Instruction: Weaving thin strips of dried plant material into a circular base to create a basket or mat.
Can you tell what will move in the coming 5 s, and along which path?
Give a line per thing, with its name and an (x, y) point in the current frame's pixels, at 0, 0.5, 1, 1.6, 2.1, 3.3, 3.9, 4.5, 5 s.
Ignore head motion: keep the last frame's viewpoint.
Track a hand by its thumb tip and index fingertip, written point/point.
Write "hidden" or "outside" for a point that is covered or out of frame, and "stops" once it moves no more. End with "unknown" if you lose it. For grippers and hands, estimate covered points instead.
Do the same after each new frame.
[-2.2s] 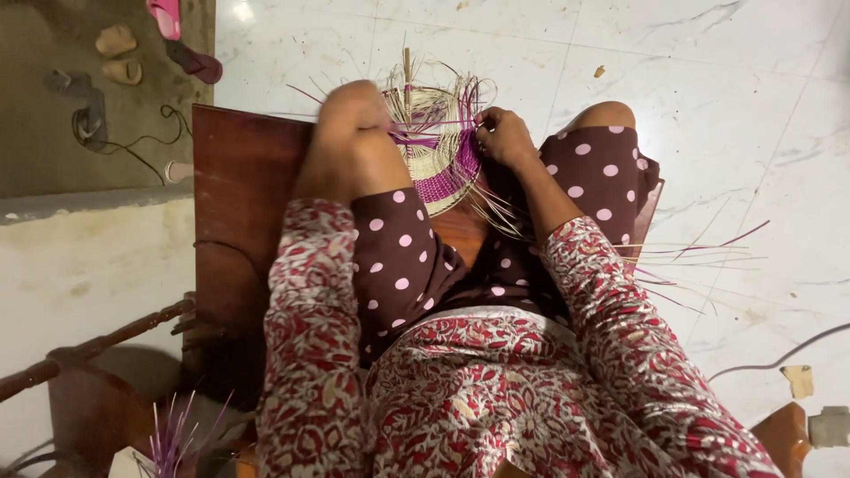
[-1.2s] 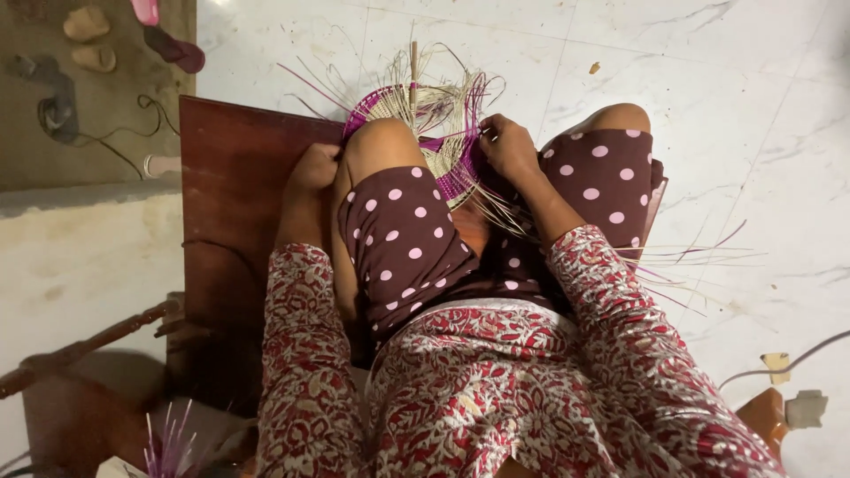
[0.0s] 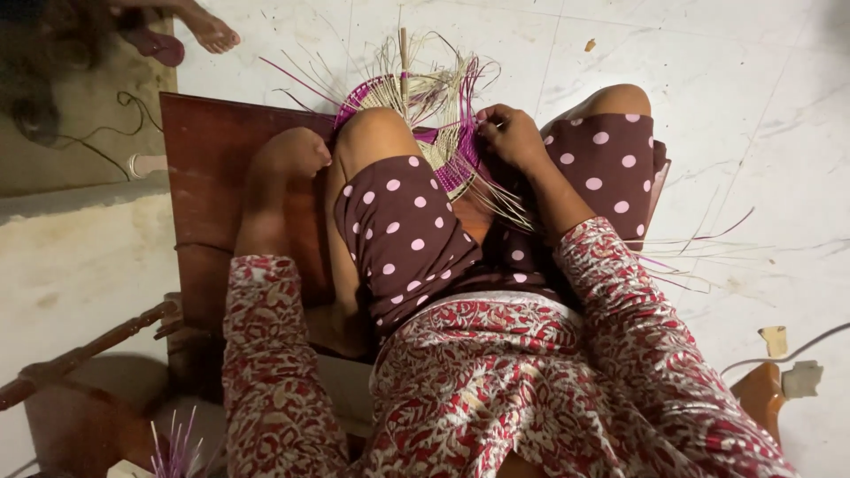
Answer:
purple and cream woven basket with loose strips: (425, 133) (432, 132) (437, 140) (439, 137) (431, 101) (433, 114) (431, 117) (432, 115) (436, 105)
left hand: (327, 155)/(330, 165) (421, 109)/(426, 116) (429, 138)/(437, 109) (428, 125)/(442, 114) (432, 119)/(448, 125) (445, 128)/(447, 125) (447, 126)/(446, 123) (452, 126)/(448, 123) (452, 120)/(453, 118)
right hand: (483, 128)/(477, 121) (465, 119)/(469, 108) (454, 131)/(456, 115) (480, 117)/(484, 99) (444, 135)/(454, 134) (451, 111)/(458, 116) (457, 105)/(462, 103) (443, 141)/(448, 137) (426, 136)/(430, 139)

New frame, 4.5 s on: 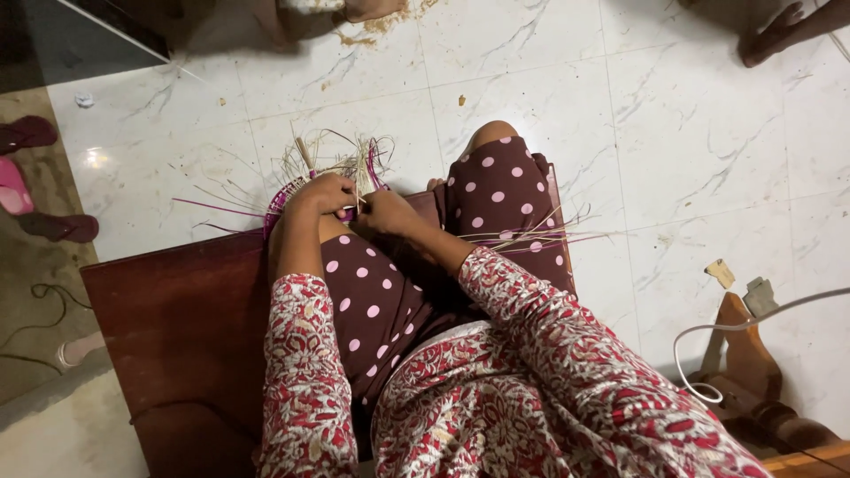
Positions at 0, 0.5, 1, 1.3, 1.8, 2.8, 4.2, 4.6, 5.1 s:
right hand: (359, 219)/(363, 214) (339, 221)/(345, 222) (360, 209)/(366, 208) (350, 185)/(357, 187) (362, 196)/(367, 194) (353, 215)/(367, 210) (361, 195)/(368, 195) (361, 199)/(370, 199) (359, 204)/(369, 203)

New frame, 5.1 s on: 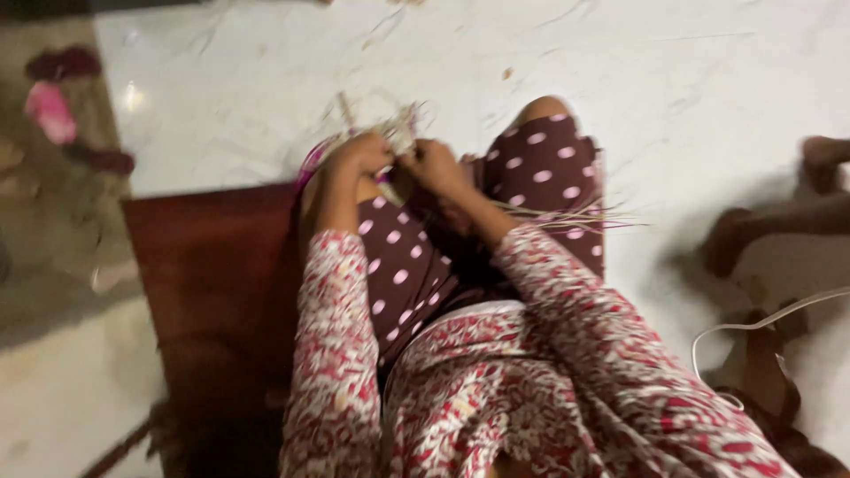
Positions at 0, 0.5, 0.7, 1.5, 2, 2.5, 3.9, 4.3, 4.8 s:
right hand: (402, 158)/(412, 159) (403, 151)/(416, 163) (406, 182)/(423, 184) (408, 145)/(408, 150) (406, 150)/(417, 148) (398, 169)/(407, 174) (407, 168)/(411, 168) (422, 175)/(430, 174) (422, 163)/(425, 160)

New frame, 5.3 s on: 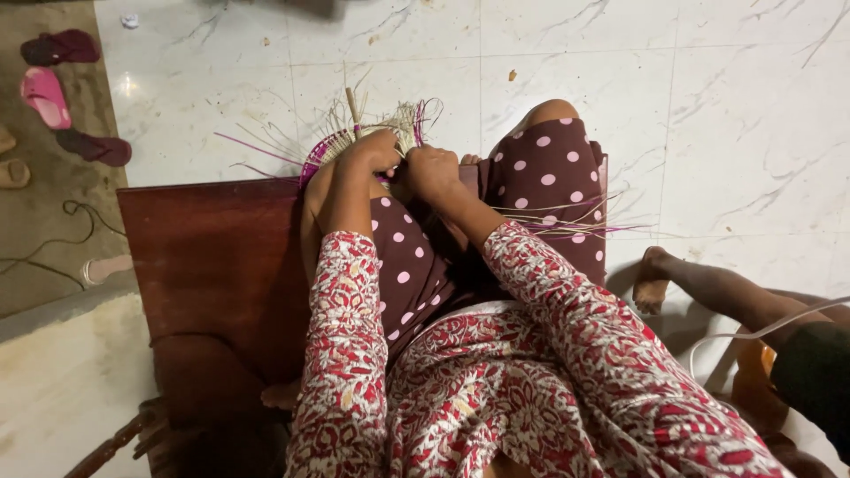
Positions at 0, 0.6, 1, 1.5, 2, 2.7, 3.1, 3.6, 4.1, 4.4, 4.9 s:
left hand: (395, 162)/(394, 171) (399, 164)/(399, 168) (398, 161)/(400, 169) (406, 164)/(402, 169) (392, 163)/(392, 171) (409, 164)/(404, 166) (401, 163)/(400, 166) (406, 160)/(401, 168) stops
right hand: (412, 169)/(414, 166) (415, 168)/(419, 170) (403, 149)/(408, 155) (409, 154)/(417, 155) (405, 178)/(413, 175) (419, 157)/(423, 161) (404, 148)/(413, 147) (412, 174)/(417, 168) (416, 171)/(427, 172) (418, 175)/(429, 179) (413, 155)/(424, 154)

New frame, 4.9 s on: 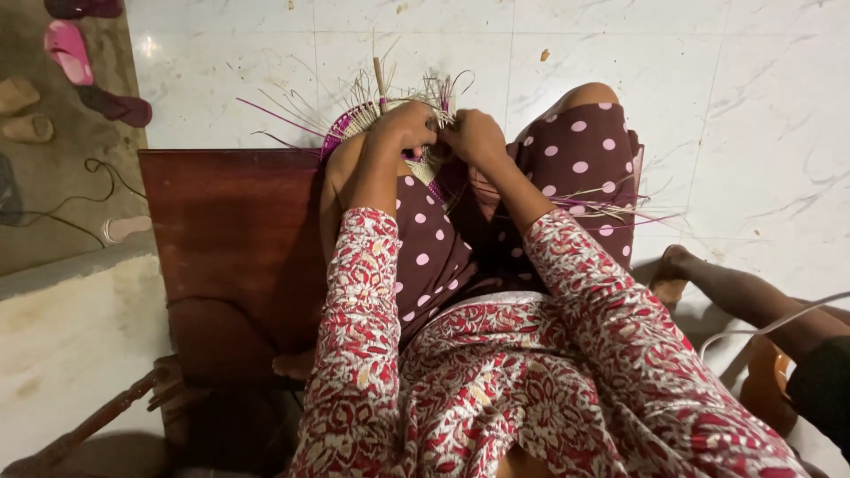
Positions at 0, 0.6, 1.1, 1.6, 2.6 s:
right hand: (443, 134)/(454, 134) (444, 134)/(453, 131) (442, 123)/(450, 122) (432, 161)/(450, 169) (436, 125)/(437, 132)

